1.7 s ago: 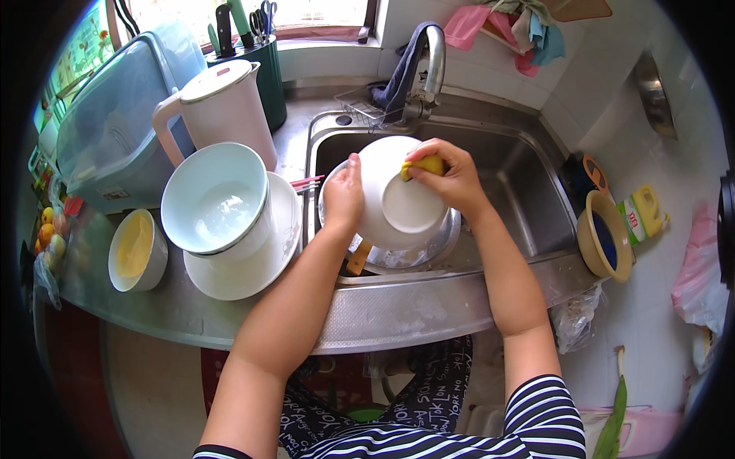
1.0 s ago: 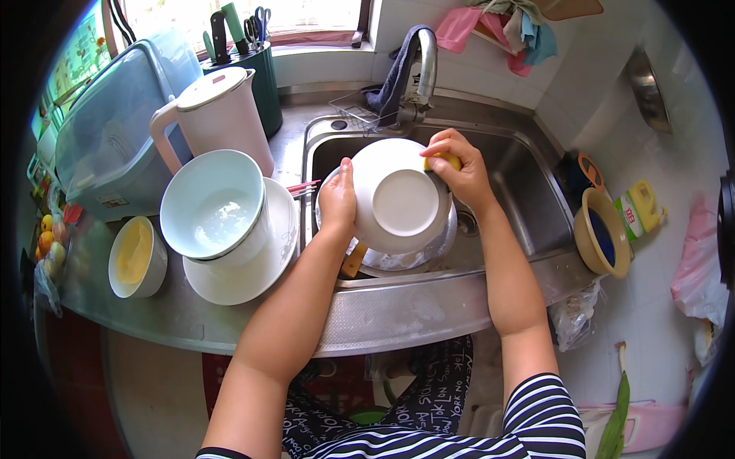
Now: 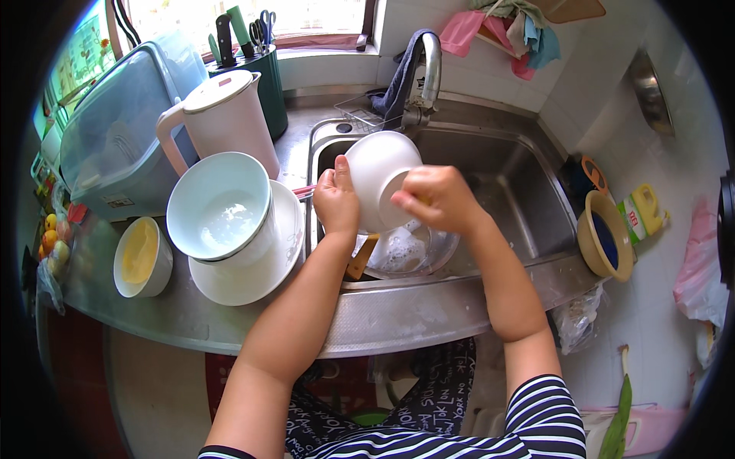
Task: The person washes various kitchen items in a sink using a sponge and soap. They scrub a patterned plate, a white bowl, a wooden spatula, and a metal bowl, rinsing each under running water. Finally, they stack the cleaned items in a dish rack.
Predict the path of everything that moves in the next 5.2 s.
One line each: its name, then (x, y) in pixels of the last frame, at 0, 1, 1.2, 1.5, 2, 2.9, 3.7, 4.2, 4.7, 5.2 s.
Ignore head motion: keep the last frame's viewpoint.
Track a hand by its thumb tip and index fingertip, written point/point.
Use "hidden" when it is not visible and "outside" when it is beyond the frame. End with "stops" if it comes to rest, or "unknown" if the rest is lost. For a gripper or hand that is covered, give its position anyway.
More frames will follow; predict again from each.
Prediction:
white patterned plate: (384, 180) (409, 183) (414, 170) (394, 156) (408, 163) (494, 198) (492, 211) stops
yellow and green sponge: (420, 200) hidden hidden hidden hidden hidden hidden (437, 188) (401, 246) (433, 190)
wooden spatula: (364, 254) (364, 254) (364, 254) (364, 254) (364, 254) (389, 217) (400, 197) (395, 174) (400, 174) (400, 169)
left hand: (341, 157)/(351, 183) (368, 180)/(399, 177) (377, 189)/(397, 174) (365, 183)/(372, 171) (383, 190)/(383, 183) (383, 227)/(377, 228) (393, 209)/(389, 216) (390, 192)/(393, 195) (392, 191)/(395, 191) (383, 173)/(403, 189)
right hand: (404, 193)/(408, 190) (464, 146)/(453, 156) (461, 152)/(455, 154) (418, 180)/(414, 172) (447, 170)/(440, 165) (514, 208)/(514, 211) (510, 225)/(512, 228) (436, 177)/(438, 175) (391, 245)/(397, 231) (427, 193)/(427, 181)

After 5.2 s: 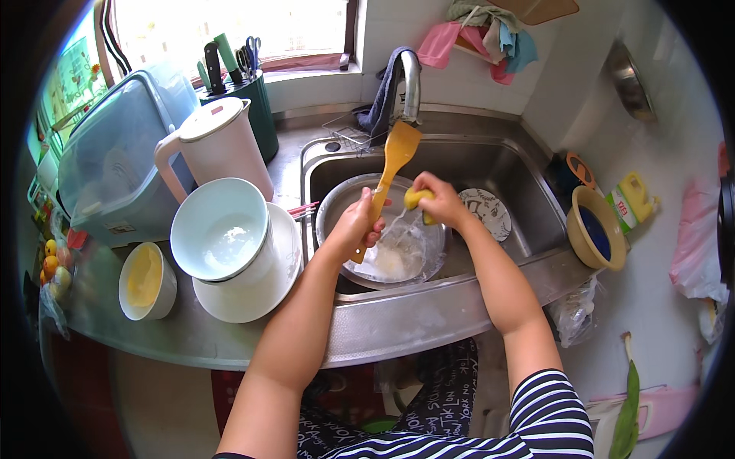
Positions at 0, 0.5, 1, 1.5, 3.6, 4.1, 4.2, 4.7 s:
yellow and green sponge: (419, 202) (427, 160) (445, 158) hidden (386, 251) (396, 195) (370, 223) (390, 177)
wooden spatula: (384, 186) (398, 203) (413, 210) (393, 185) (393, 186) (382, 185) (383, 185) (395, 203)
left hand: (369, 190)/(390, 203) (381, 200)/(400, 231) (390, 212)/(396, 242) (372, 191)/(390, 224) (380, 197)/(393, 207) (348, 180)/(392, 197) (343, 179)/(390, 199) (390, 209)/(391, 228)
right hand: (413, 205)/(413, 193) (428, 162)/(432, 161) (446, 157)/(449, 157) (392, 239)/(392, 234) (397, 257)/(387, 251) (403, 201)/(397, 195) (385, 216)/(380, 208) (403, 180)/(399, 172)

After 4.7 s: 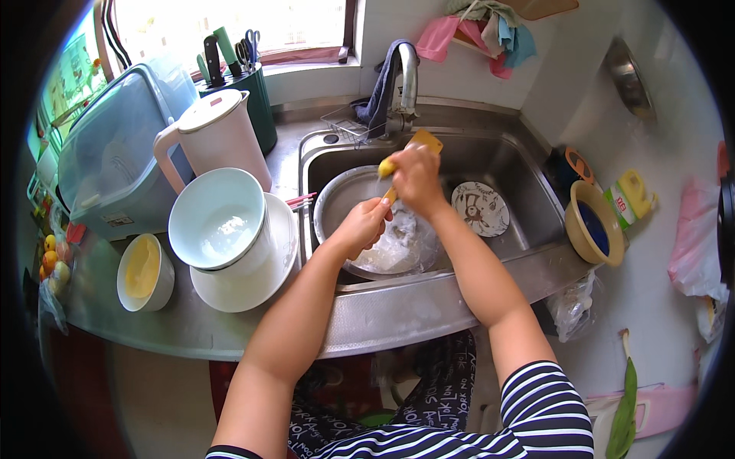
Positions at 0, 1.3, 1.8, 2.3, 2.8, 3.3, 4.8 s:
yellow and green sponge: (388, 168) (397, 227) (426, 147) (430, 144) (461, 151) (398, 250) (442, 156)
wooden spatula: (393, 193) (379, 172) (403, 192) (405, 194) (416, 201) (386, 172) (388, 186)
left hand: (388, 200)/(390, 219) (370, 184)/(374, 211) (396, 192)/(392, 224) (400, 203)/(388, 226) (406, 210)/(390, 224) (375, 184)/(379, 206) (378, 193)/(371, 214)
right hand: (401, 171)/(398, 163) (393, 227)/(390, 219) (431, 155)/(435, 141) (426, 146)/(428, 142) (472, 141)/(461, 147) (389, 248)/(378, 234) (442, 152)/(431, 159)

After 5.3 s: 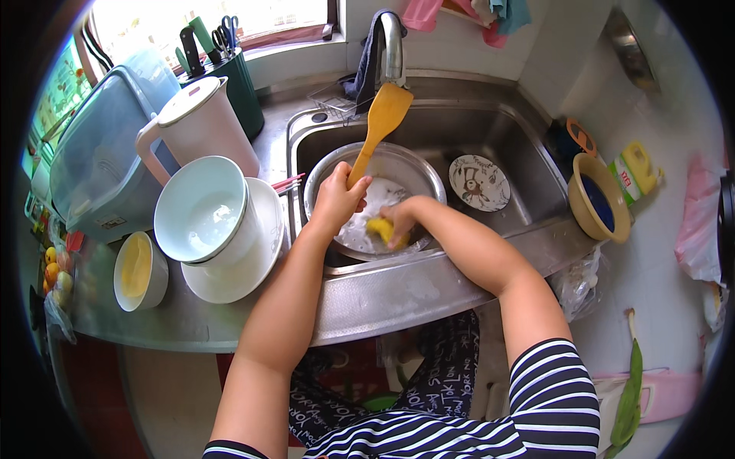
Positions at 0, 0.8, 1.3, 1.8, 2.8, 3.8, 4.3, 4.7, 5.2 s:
yellow and green sponge: (385, 231) (392, 139) (405, 135) (417, 131) (385, 164) hidden hidden (383, 235) (396, 178)
wooden spatula: (364, 157) (380, 165) (388, 166) (391, 170) (403, 151) (490, 189) stops
left hand: (372, 178)/(360, 180) (373, 176)/(373, 195) (379, 178)/(375, 197) (383, 179)/(375, 194) (362, 162)/(366, 198) (351, 192)/(332, 176) (356, 184)/(348, 175) (357, 182)/(350, 177) (353, 160)/(352, 160)
right hand: (392, 245)/(379, 219) (388, 146)/(395, 133) (395, 136)/(389, 129) (414, 121)/(420, 120) (368, 152)/(364, 159) (488, 193)/(490, 187) (407, 184)/(401, 181) (382, 240)/(366, 215) (379, 165)/(380, 166)

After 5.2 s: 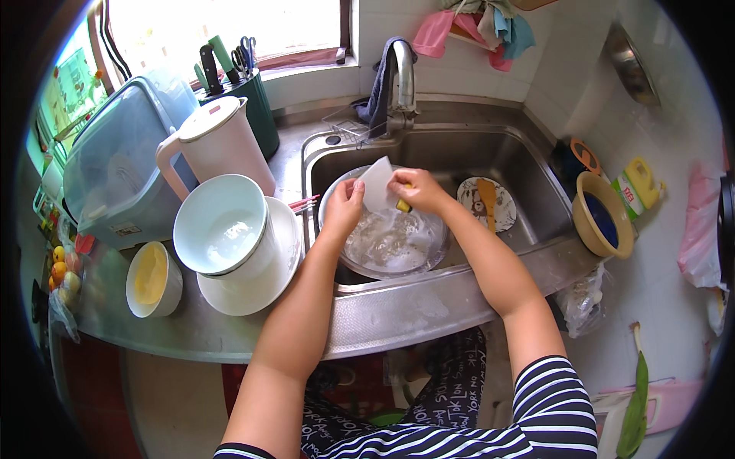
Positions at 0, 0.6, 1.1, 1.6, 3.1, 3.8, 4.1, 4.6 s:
yellow and green sponge: (405, 201) (391, 173) (403, 178) (410, 158) (379, 207) (408, 210) (408, 214) (416, 205)
left hand: (364, 183)/(363, 182) (377, 185)/(382, 173) (373, 179)/(376, 177) (348, 167)/(372, 163) unknown
right hand: (389, 188)/(390, 189) (389, 171)/(387, 156) (392, 167)/(385, 159) (408, 164)/(403, 144) (368, 209)/(368, 196) (386, 187)/(380, 176) (386, 194)/(378, 185) (398, 179)/(392, 176)

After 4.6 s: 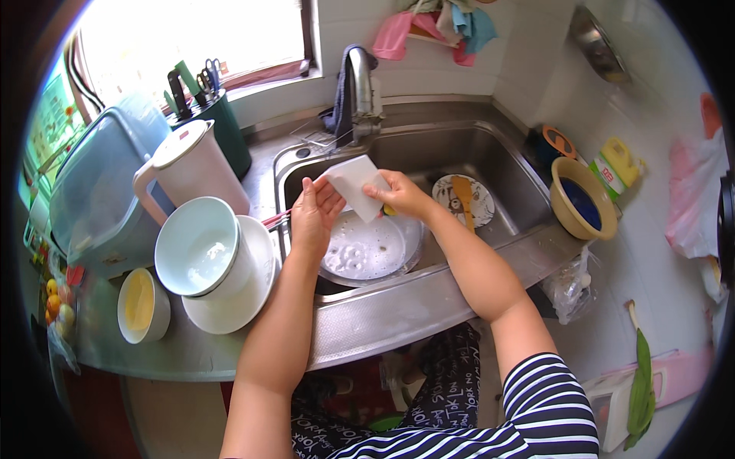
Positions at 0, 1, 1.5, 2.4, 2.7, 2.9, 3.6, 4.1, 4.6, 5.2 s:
yellow and green sponge: (388, 210) (371, 221) hidden hidden hidden hidden hidden hidden (364, 259) (357, 170)
large metal bowl: (359, 231) (370, 226) (374, 226) (379, 223) (378, 225) (380, 225) (373, 224) (377, 222) (375, 223) (382, 222)
left hand: (304, 180)/(330, 177) (331, 223)/(317, 204) (322, 239)/(322, 211) (327, 236)/(326, 215) (327, 237)/(329, 213) (328, 239)/(329, 211) (319, 202)/(310, 198) (325, 209)/(318, 193) (317, 193)/(317, 198) (335, 203)/(327, 199)
right hand: (367, 186)/(362, 183) (378, 224)/(370, 214) (368, 273)/(362, 269) (361, 240)/(349, 230) (407, 246)/(404, 246) (377, 258)/(368, 253) (349, 268)/(337, 261) (382, 191)/(377, 188) (345, 257)/(330, 251) (359, 175)/(359, 165)

